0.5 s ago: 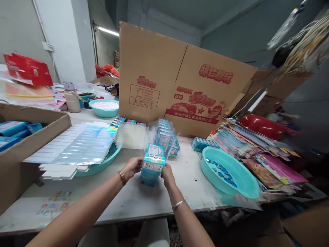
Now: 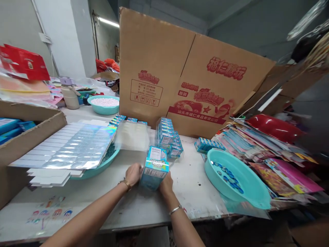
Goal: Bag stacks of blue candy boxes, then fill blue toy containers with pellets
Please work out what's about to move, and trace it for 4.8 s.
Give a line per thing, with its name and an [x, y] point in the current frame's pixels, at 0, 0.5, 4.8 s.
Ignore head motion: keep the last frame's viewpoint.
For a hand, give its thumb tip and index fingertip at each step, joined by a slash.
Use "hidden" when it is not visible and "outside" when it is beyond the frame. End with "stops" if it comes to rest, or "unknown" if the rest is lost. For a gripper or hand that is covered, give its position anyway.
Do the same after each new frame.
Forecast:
stack of blue candy boxes: [155, 167] [148, 199] [180, 135]
clear plastic bag: [157, 159] [148, 210] [180, 135]
right hand: [157, 173]/[158, 173] [162, 164]/[161, 169] [98, 155]/[93, 162]

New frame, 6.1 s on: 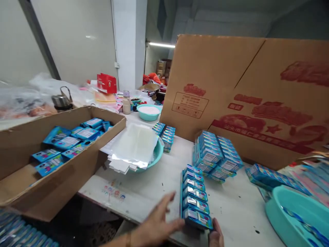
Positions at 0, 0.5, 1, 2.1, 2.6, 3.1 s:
clear plastic bag: hidden [140, 145] [163, 198] outside outside outside
left hand: [182, 217]/[177, 191] [141, 150]/[138, 152] [166, 181]/[159, 184] [193, 197]/[190, 196] [221, 222]/[214, 220] outside

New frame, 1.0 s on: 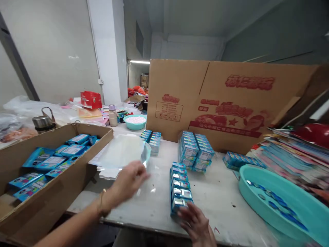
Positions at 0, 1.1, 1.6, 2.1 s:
clear plastic bag: [147, 189] [180, 236] outside outside
left hand: [148, 174]/[143, 179] [172, 184]/[170, 185] [189, 194]/[188, 196] [184, 227]/[187, 233]
right hand: [205, 213]/[187, 206] [201, 240]/[197, 235] [230, 244]/[222, 218] [216, 228]/[211, 234]

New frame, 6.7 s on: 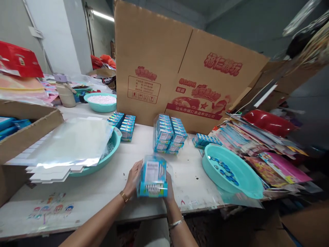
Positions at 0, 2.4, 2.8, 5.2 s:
stack of blue candy boxes: [153, 177] [187, 122] [182, 117] [183, 122]
clear plastic bag: [153, 172] [187, 122] [182, 117] [183, 122]
left hand: [145, 163]/[148, 162] [178, 113]/[187, 115] [176, 106]/[187, 112] [81, 138]/[78, 143]
right hand: [158, 169]/[154, 168] [200, 123]/[190, 121] [191, 114]/[183, 115] unknown

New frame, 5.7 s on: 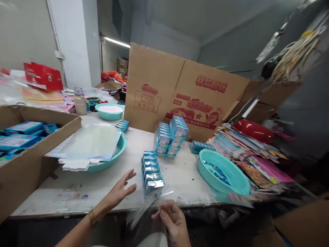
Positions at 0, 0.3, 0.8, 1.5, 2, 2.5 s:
clear plastic bag: [149, 211] [156, 217] [154, 213] [151, 223] [169, 246] [164, 229]
left hand: [136, 184]/[134, 170] [143, 194]/[148, 189] [138, 190]/[135, 186] [155, 171]/[147, 180] [151, 187]/[150, 196] [144, 185]/[146, 185]
right hand: [162, 212]/[162, 210] [173, 219]/[171, 217] [179, 211]/[179, 207] [212, 225]/[191, 204] [177, 190]/[179, 200] [166, 186]/[165, 192]

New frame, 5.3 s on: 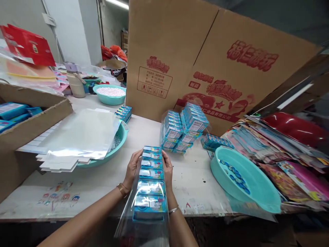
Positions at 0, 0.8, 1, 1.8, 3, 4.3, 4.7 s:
stack of blue candy boxes: [151, 183] [148, 192] [148, 192] [145, 182] [179, 115] stops
stack of blue candy boxes: [123, 113] [123, 113] [123, 113] [123, 113] [123, 113] [140, 143] hidden
clear plastic bag: [147, 202] [146, 201] [147, 201] [145, 181] [179, 115] stops
left hand: [142, 157]/[145, 149] [146, 149]/[147, 156] [147, 150]/[147, 157] unknown
right hand: [162, 157]/[161, 150] [160, 152]/[159, 158] [159, 152]/[157, 157] [155, 215]/[160, 184] [144, 146]/[145, 146] [146, 148]/[146, 149] unknown

